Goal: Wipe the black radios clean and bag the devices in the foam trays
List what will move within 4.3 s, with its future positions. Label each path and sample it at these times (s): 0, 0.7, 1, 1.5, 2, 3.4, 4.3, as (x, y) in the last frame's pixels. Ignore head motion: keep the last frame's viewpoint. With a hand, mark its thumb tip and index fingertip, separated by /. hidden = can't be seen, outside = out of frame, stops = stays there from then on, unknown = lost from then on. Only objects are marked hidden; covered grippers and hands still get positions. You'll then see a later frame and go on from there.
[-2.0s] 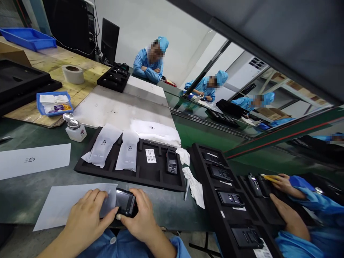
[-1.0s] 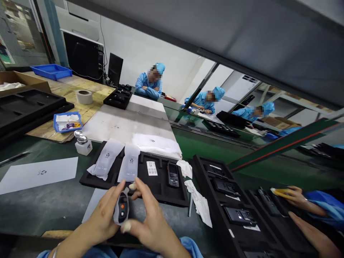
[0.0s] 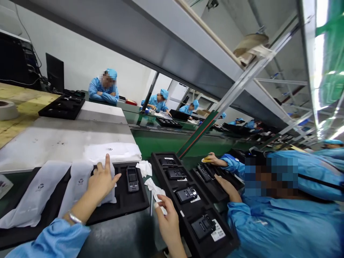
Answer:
black handheld radio: (132, 179) (136, 178) (126, 230) hidden hidden outside outside
left hand: (120, 169)/(109, 154) (134, 188)/(134, 161) (116, 250)/(133, 192) outside outside outside outside
right hand: (158, 200)/(157, 194) (155, 206)/(156, 193) (125, 250)/(126, 208) unknown

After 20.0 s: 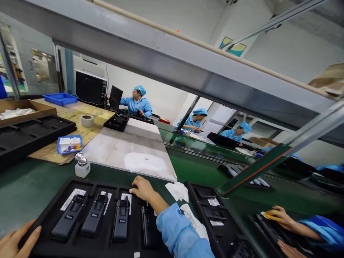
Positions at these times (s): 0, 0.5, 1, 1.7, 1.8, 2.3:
black foam tray of four radios: (99, 221) (104, 219) (113, 225) stops
right hand: (131, 190)/(132, 186) (166, 229)/(164, 223) (168, 232)/(167, 226) (168, 234)/(168, 228) (168, 233)/(168, 228) (116, 218)/(115, 203)

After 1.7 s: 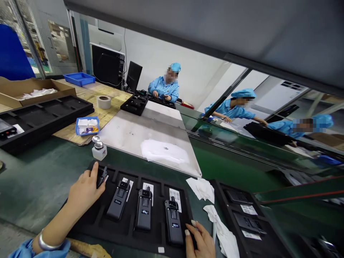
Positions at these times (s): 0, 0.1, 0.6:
right hand: (187, 232)/(186, 225) (187, 232)/(186, 225) (131, 209)/(130, 194)

